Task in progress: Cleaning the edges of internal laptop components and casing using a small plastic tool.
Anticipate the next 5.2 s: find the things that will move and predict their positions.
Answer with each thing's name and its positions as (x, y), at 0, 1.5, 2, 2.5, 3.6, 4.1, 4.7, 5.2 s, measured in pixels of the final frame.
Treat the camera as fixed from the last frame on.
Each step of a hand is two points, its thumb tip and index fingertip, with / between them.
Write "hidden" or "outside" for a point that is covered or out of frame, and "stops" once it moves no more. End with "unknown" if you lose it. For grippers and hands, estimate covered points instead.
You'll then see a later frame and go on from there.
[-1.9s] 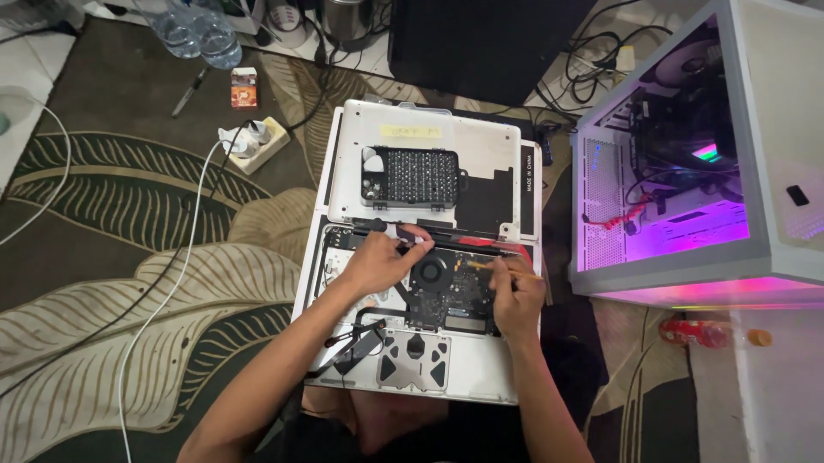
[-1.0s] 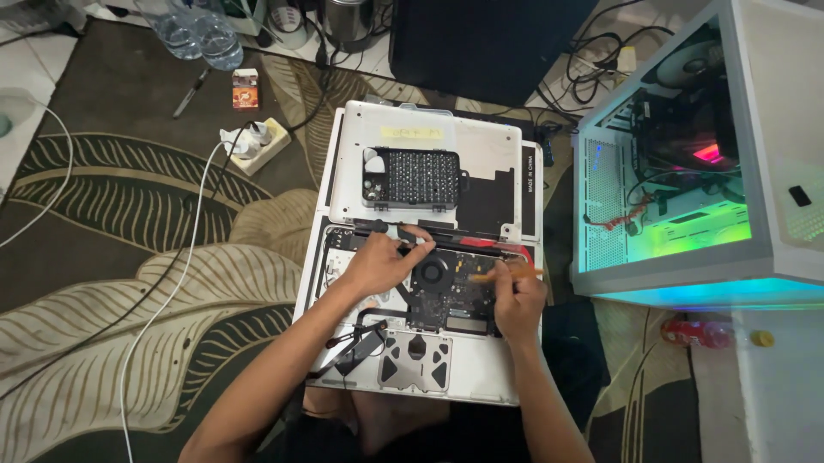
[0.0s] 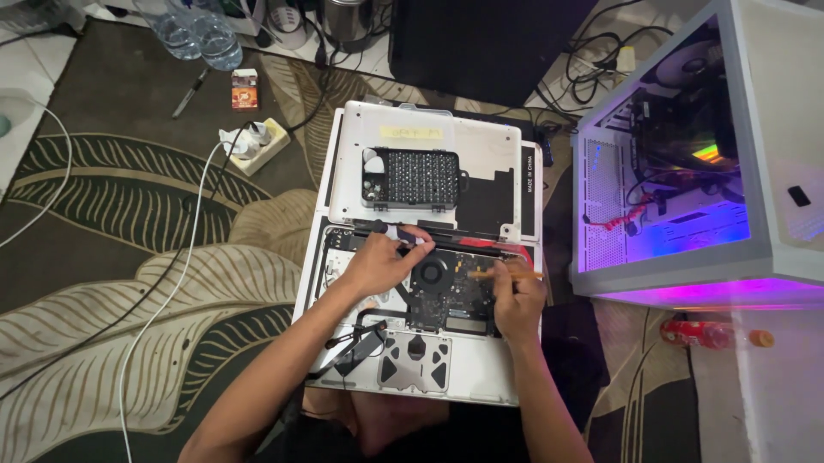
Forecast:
left hand: (426, 255)/(427, 248) (426, 253)/(430, 247) (427, 253)/(430, 246) (425, 248)/(413, 271) (427, 254)/(430, 247) stops

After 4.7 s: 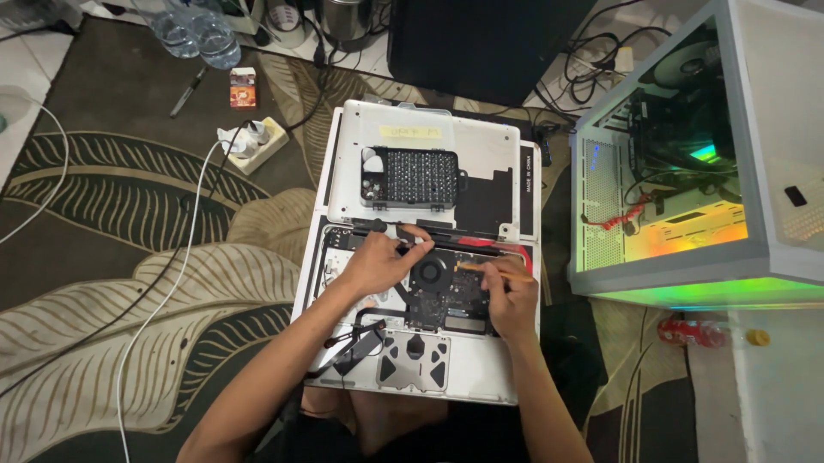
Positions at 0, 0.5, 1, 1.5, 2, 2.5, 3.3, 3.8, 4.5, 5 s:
left hand: (424, 254)/(428, 248) (424, 254)/(427, 247) (425, 254)/(427, 247) (423, 254)/(427, 250) (426, 254)/(429, 247) (427, 254)/(430, 247) (425, 256)/(430, 251) (425, 254)/(428, 247) (424, 256)/(427, 249) (424, 247)/(413, 269)

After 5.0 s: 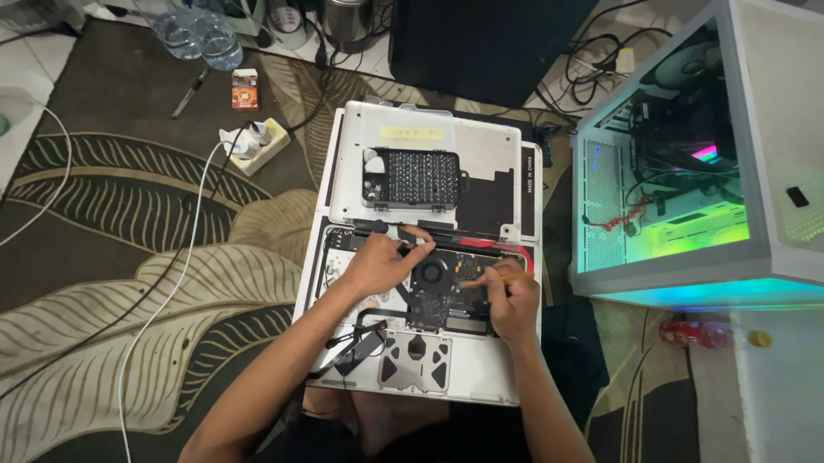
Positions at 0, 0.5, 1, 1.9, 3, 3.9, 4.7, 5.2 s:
left hand: (425, 248)/(414, 270) (426, 253)/(430, 247) (426, 253)/(429, 246) (426, 253)/(431, 248) stops

